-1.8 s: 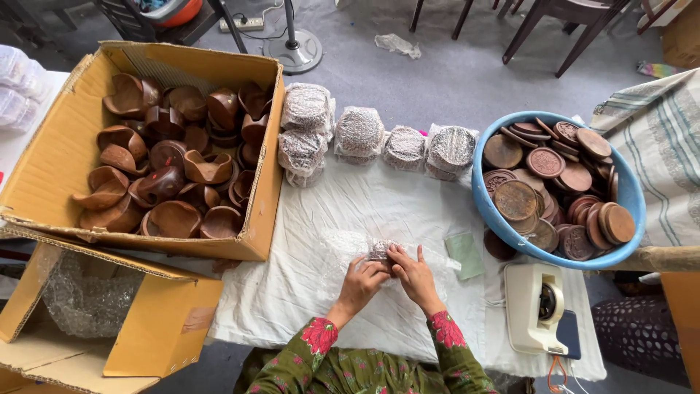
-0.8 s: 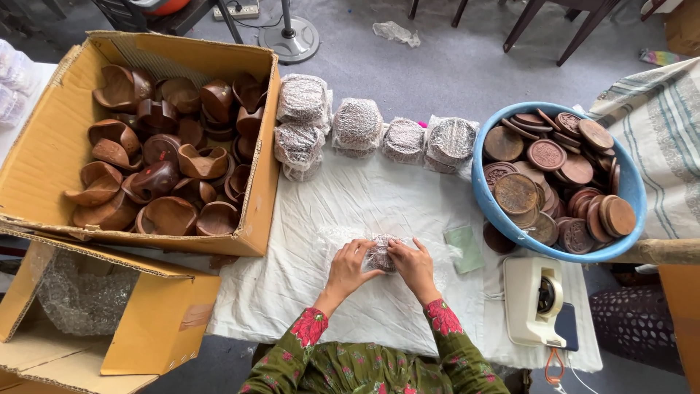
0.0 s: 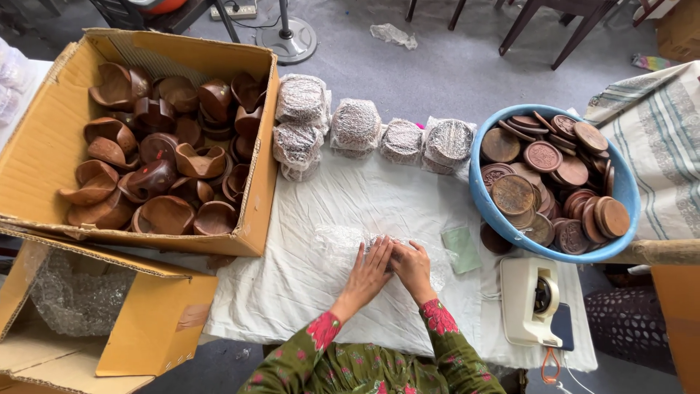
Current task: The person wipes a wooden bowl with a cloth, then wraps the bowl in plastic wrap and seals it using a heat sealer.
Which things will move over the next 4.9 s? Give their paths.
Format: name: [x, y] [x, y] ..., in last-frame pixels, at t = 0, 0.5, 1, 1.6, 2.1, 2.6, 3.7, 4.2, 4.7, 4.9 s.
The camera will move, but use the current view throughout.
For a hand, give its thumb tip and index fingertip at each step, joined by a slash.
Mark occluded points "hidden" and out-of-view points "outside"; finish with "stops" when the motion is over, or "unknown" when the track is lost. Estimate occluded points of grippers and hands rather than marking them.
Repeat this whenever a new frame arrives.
clear bubble wrap sheet: [378, 254] [382, 252] [384, 254] [384, 253] [385, 252] [386, 252] [361, 247] [364, 247] [372, 247] [372, 248]
left hand: [390, 271]/[389, 244] [394, 263]/[391, 234] [395, 263]/[393, 235] [394, 262]/[402, 242] [393, 262]/[401, 241] [393, 262]/[401, 242] [388, 263]/[391, 235] [364, 230]/[370, 217] [397, 249]/[413, 244] [397, 253]/[409, 252]
right hand: [388, 254]/[388, 248] [408, 264]/[421, 239] [421, 263]/[420, 251] [424, 245]/[437, 232] [432, 269]/[457, 277] [433, 251]/[437, 254] [358, 255]/[393, 230] [354, 260]/[383, 232] [350, 272]/[379, 235] [355, 272]/[375, 240]

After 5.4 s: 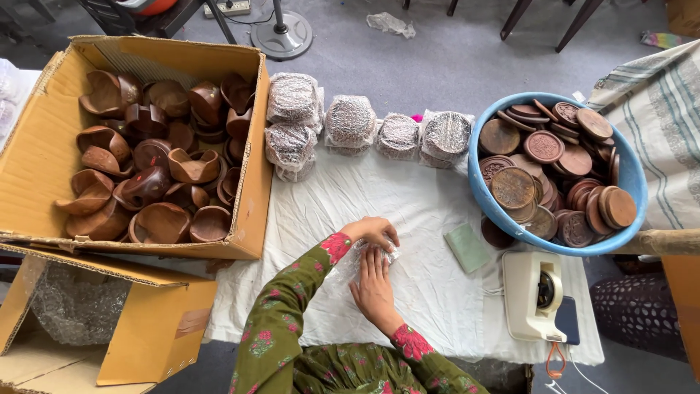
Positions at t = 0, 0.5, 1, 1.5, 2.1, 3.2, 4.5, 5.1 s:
clear bubble wrap sheet: [376, 251] [376, 254] [373, 253] [370, 250] [380, 239] [387, 243] [394, 249] [395, 249]
left hand: [388, 254]/[396, 247] [381, 247]/[383, 238] [372, 244]/[373, 236] [352, 273]/[378, 250] [379, 258]/[385, 236] [389, 241]/[389, 215] [394, 246]/[391, 218] [394, 245]/[391, 219]
right hand: [353, 282]/[368, 250] [339, 290]/[360, 262] [350, 282]/[358, 265] [369, 274]/[365, 263] [396, 256]/[390, 249] [375, 260]/[388, 231] [409, 268]/[418, 255] [414, 266]/[423, 265]

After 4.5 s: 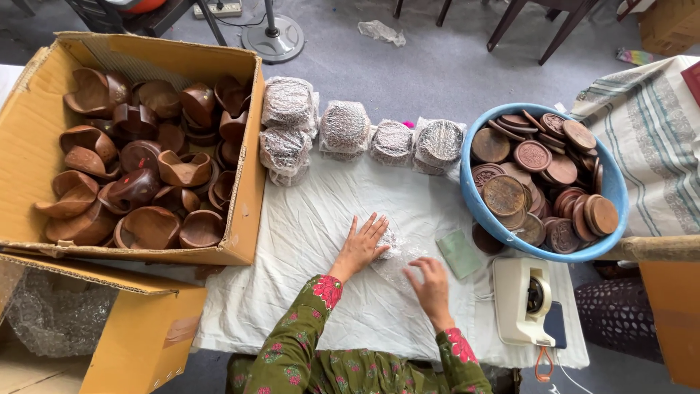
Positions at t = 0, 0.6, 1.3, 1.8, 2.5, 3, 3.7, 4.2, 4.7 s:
small round wooden bowl: [382, 244] [382, 244] [382, 244] [381, 244] [376, 239] [375, 241] [369, 243] [367, 245] [371, 253]
clear bubble wrap sheet: [389, 251] [391, 251] [392, 251] [395, 251] [383, 238] [376, 240] [370, 241] [368, 243] [372, 251]
left hand: [390, 248]/[387, 221] [390, 248]/[387, 221] [394, 260]/[386, 220] [393, 259]/[385, 220] [390, 258]/[383, 217] [383, 257]/[368, 216] [368, 242]/[362, 231] [378, 251]/[355, 230] [367, 249]/[359, 230]
right hand: [405, 271]/[414, 258] [410, 268]/[418, 267] [410, 259]/[424, 237] [415, 262]/[426, 258] [389, 236]/[401, 215] [389, 240]/[396, 224] [377, 245]/[373, 229] [375, 245]/[375, 228] [368, 239]/[386, 240]

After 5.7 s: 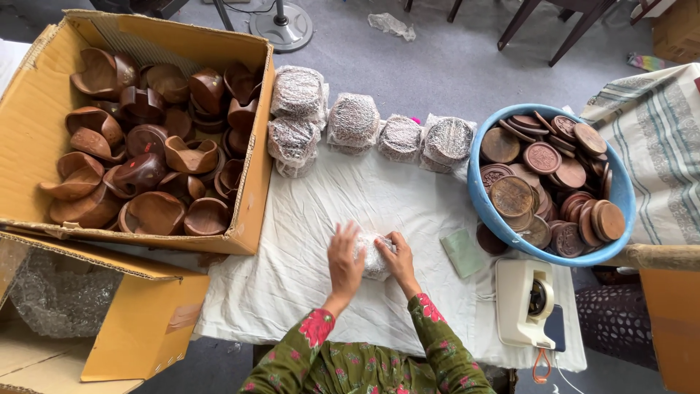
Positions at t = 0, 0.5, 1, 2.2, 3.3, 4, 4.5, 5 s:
left hand: [366, 249]/[356, 225] [385, 269]/[375, 237] [379, 263]/[357, 231] [385, 260]/[378, 228] [384, 258]/[374, 228] [394, 261]/[394, 234] stops
right hand: [377, 239]/[385, 242] [381, 241]/[384, 247] [385, 243]/[387, 251] [383, 254]/[384, 238] [389, 252]/[389, 241] [417, 262]/[418, 250] [550, 310]/[565, 314] [544, 321]/[542, 327]

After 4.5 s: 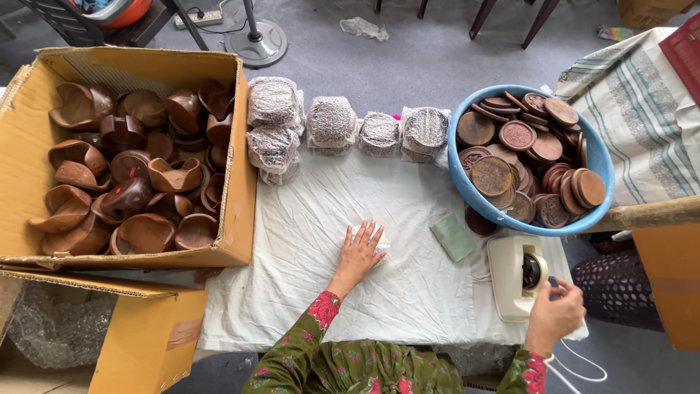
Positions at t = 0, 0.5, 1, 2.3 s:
right hand: [542, 283]/[557, 285] [539, 294]/[538, 302] [547, 300]/[542, 300] [541, 312]/[562, 307]

